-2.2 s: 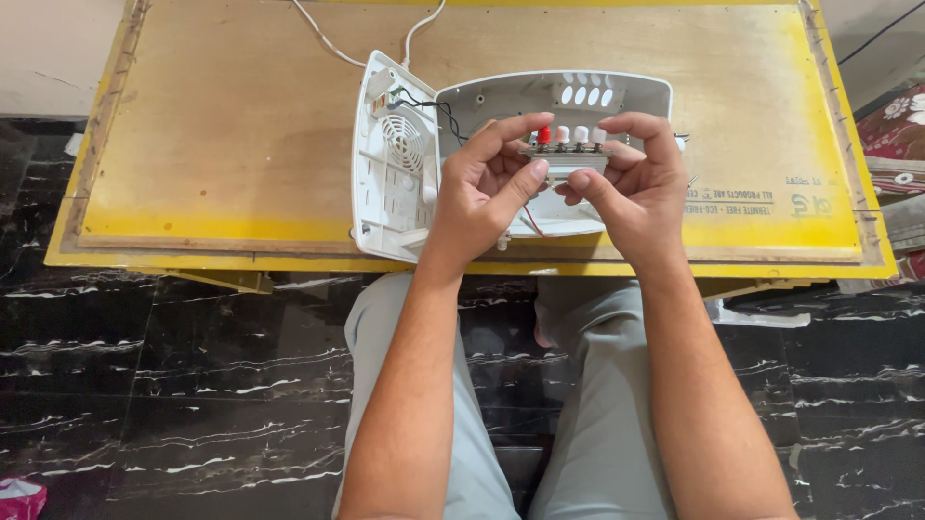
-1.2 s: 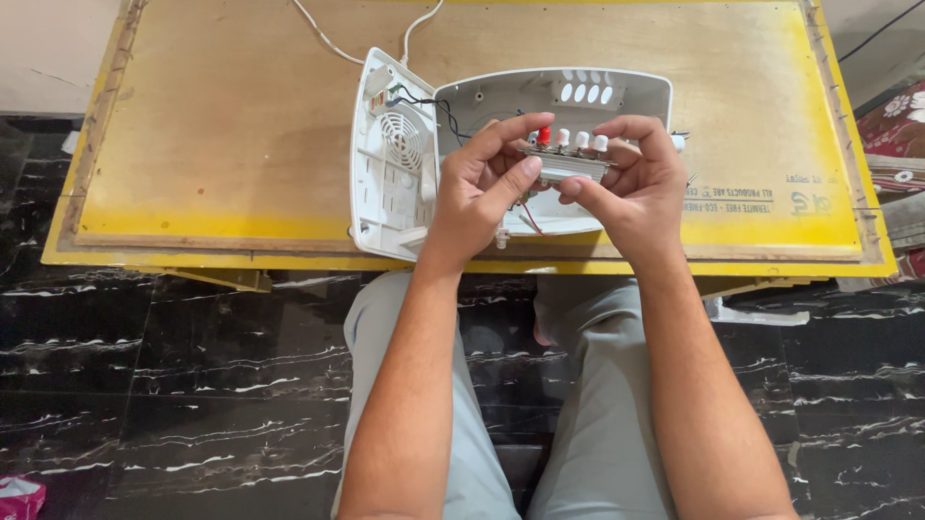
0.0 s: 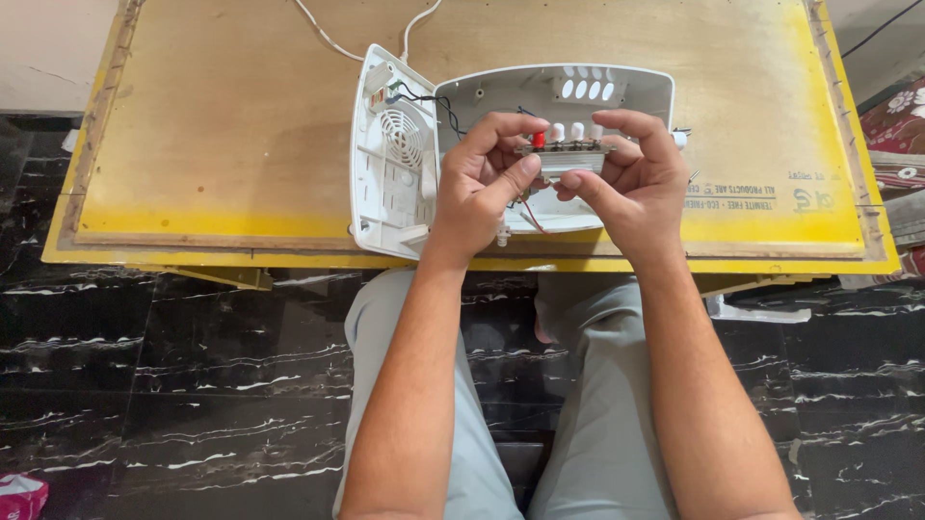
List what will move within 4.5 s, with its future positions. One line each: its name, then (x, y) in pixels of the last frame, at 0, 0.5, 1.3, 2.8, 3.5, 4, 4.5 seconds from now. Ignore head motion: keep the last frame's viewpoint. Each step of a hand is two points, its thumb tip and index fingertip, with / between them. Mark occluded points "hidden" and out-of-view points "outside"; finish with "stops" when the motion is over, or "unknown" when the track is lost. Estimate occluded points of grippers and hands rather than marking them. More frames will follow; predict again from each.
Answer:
push-button switch assembly with red and white buttons: (565, 155) (568, 153) (569, 160) (563, 165) (573, 167) stops
left hand: (537, 158)/(542, 125) (538, 156)/(544, 115) (542, 162)/(551, 122) (537, 163)/(544, 136) (547, 168)/(558, 122) (548, 169)/(561, 134) (545, 170)/(556, 143)
right hand: (568, 173)/(598, 119) (569, 171)/(602, 123) (565, 176)/(591, 132) (556, 186)/(585, 137) (553, 194)/(584, 141) (553, 192)/(582, 147) (550, 195)/(576, 145)

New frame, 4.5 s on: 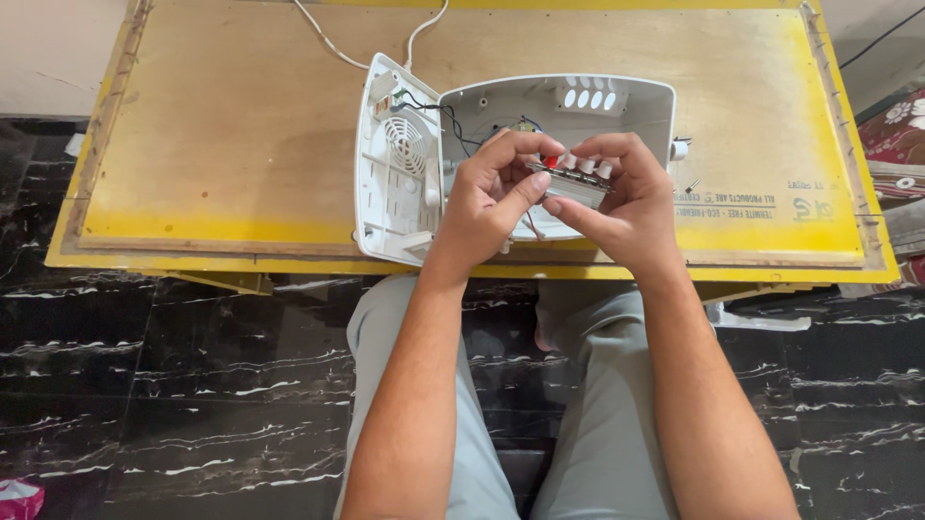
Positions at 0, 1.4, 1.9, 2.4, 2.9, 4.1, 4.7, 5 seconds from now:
push-button switch assembly with red and white buttons: (571, 182) (574, 169) (583, 165) (583, 160) (591, 157) (503, 127) (486, 107) (494, 110)
red wire with blue connector: hidden hidden hidden hidden hidden (519, 203) (580, 160) (591, 144)
left hand: (547, 178)/(557, 151) (550, 173)/(560, 126) (556, 177)/(561, 139) (542, 155)/(545, 155) (543, 158)/(546, 164) (470, 126)/(468, 133) (448, 118)/(456, 120) (461, 122)/(462, 122)
right hand: (551, 203)/(578, 153) (555, 195)/(595, 125) (599, 161)/(600, 147) (644, 141)/(598, 142) (644, 139)/(596, 143) (537, 228)/(548, 231) (610, 152)/(627, 136) (655, 140)/(661, 113)

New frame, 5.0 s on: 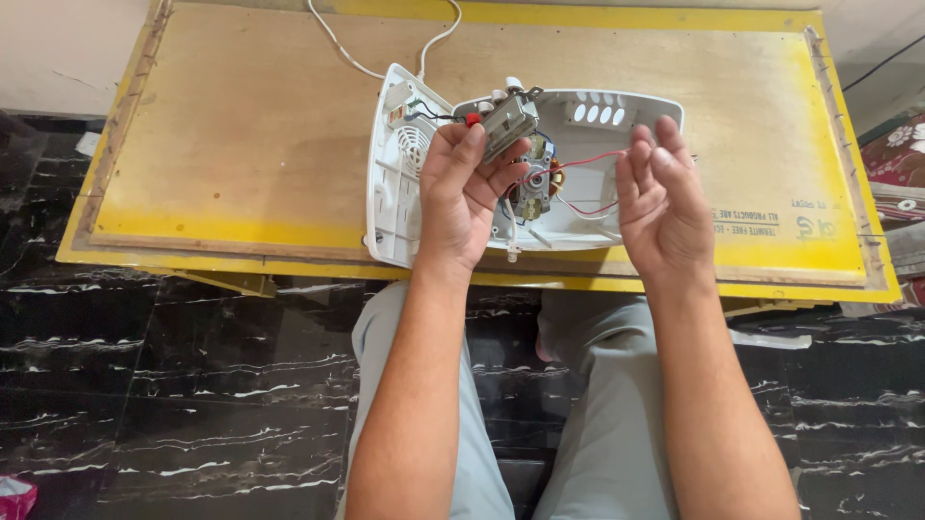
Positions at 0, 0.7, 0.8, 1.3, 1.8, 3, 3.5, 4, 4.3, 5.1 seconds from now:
push-button switch assembly with red and white buttons: (506, 121) (533, 131) (533, 130) (536, 129) (541, 125) (555, 147) (546, 132) (553, 128) stops
red wire with blue connector: (598, 157) (596, 183) (592, 181) (588, 178) (581, 192) (570, 204) (572, 207) (576, 185) (578, 186) (565, 204)
left hand: (473, 132)/(474, 132) (513, 142)/(500, 149) (512, 140)/(500, 150) (523, 153)/(502, 151) (537, 152)/(502, 112) (561, 173)/(569, 147) (530, 158)/(535, 106) (547, 167)/(522, 94) (554, 174)/(534, 107) (546, 168)/(527, 107)
right hand: (662, 155)/(668, 130) (634, 158)/(630, 140) (630, 158)/(630, 139) (609, 170)/(611, 154) (600, 172)/(598, 160) (592, 175)/(594, 174) (602, 169)/(591, 148) (605, 171)/(600, 159) (595, 176)/(593, 163) (586, 181)/(582, 166)

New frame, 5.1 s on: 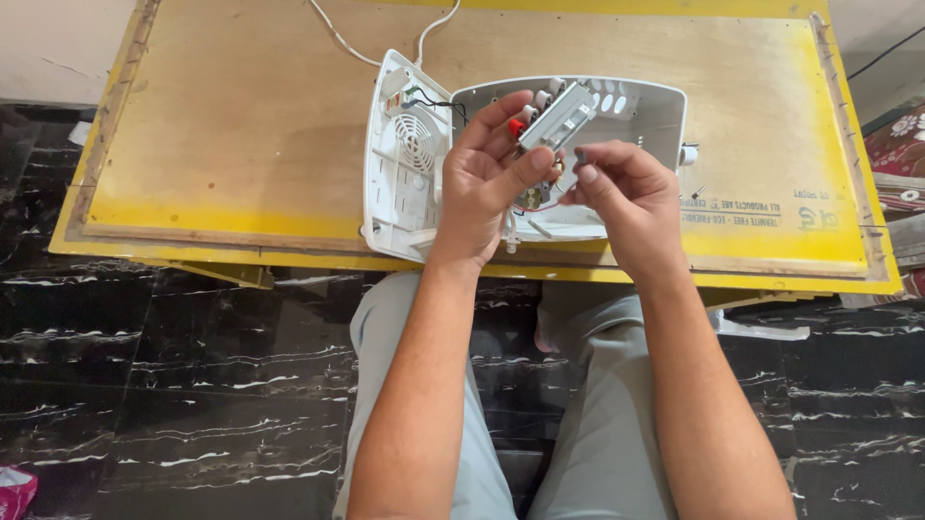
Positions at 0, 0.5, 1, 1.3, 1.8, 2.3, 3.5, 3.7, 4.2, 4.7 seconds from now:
red wire with blue connector: (565, 195) (559, 212) (558, 214) (558, 215) (558, 216) (556, 220) (554, 216) (551, 219) stops
left hand: (546, 158)/(527, 95) (541, 156)/(526, 91) (551, 166)/(535, 95) (550, 164)/(533, 94) (557, 169)/(539, 98) (537, 142)/(535, 99) stops
right hand: (587, 171)/(583, 157) (573, 180)/(570, 168) (576, 175)/(573, 168) (576, 175)/(573, 168) (576, 174)/(576, 168) (572, 176)/(576, 181) (569, 174)/(565, 174) (566, 177)/(562, 180) stops

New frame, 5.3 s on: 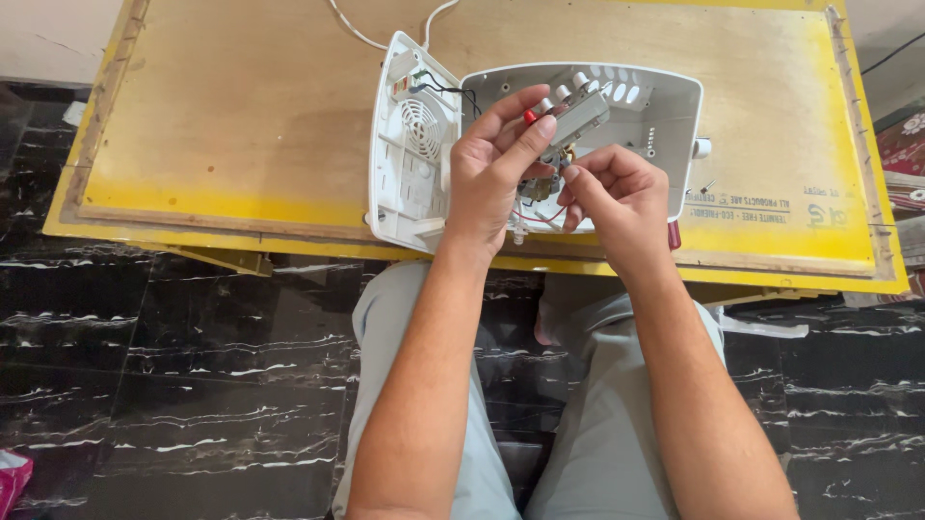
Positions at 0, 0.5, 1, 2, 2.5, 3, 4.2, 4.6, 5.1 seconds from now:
push-button switch assembly with red and white buttons: (569, 117) (577, 118) (578, 118) (576, 117) (578, 121) (580, 122) (512, 106) (515, 108) (526, 111)
red wire with blue connector: (554, 215) (553, 216) (559, 217) (551, 221) (551, 223) (549, 222) (529, 208) stops
red and white wire pair with black connectors: hidden hidden hidden hidden hidden hidden (596, 186) (601, 171) (631, 169)
left hand: (547, 125)/(542, 93) (555, 126)/(550, 93) (557, 125)/(553, 94) (552, 122)/(551, 89) (555, 126)/(555, 92) (555, 126)/(554, 91) (479, 99)/(488, 77) (481, 99)/(489, 77) (501, 104)/(504, 81)
right hand: (571, 170)/(570, 177) (575, 168)/(576, 176) (574, 168)/(576, 177) (572, 168)/(572, 176) (571, 166)/(568, 173) (577, 161)/(567, 168) (593, 185)/(600, 176) (599, 166)/(608, 162) (676, 124)/(655, 125)

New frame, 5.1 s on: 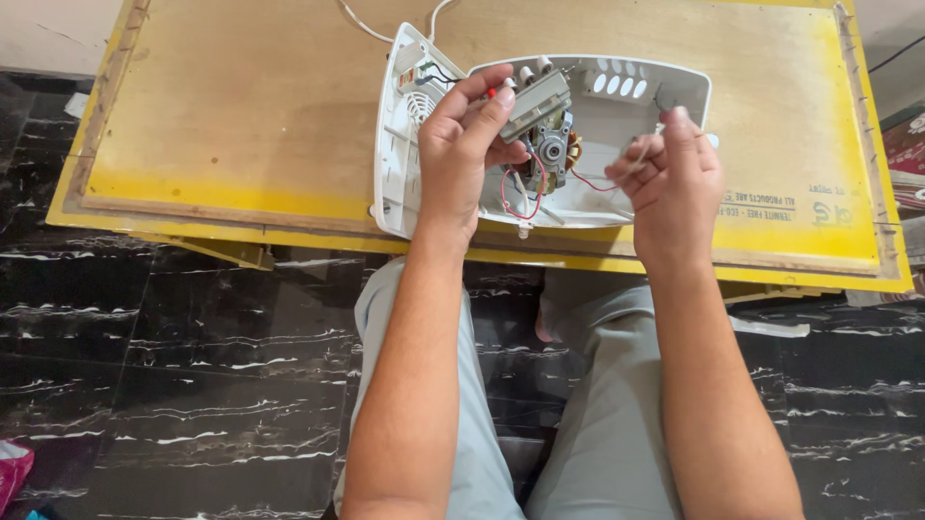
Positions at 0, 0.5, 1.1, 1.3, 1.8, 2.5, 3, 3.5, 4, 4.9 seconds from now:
push-button switch assembly with red and white buttons: (532, 104) (535, 103) (545, 102) (554, 103) (568, 116) (572, 123) (573, 124) (578, 126) (571, 128) (564, 132)
red and white wire pair with black connectors: (636, 163) (652, 166) (608, 170) (589, 171) (579, 170) (578, 173) (581, 173) (587, 173) (582, 172) (583, 185)
left hand: (506, 96)/(510, 73) (513, 101)/(514, 74) (517, 107)/(520, 72) (528, 118)/(537, 83) (542, 135)/(556, 115) (543, 140)/(558, 119) (558, 128)/(524, 51) (562, 136)/(539, 66) (557, 134)/(537, 79) (549, 134)/(539, 98)
right hand: (682, 118)/(661, 119) (667, 126)/(662, 127) (613, 144)/(602, 141) (584, 158)/(574, 159) (568, 166)/(558, 170) (568, 167)/(555, 172) (571, 168)/(558, 172) (574, 168)/(563, 172) (571, 168)/(560, 170) (584, 166)/(576, 161)

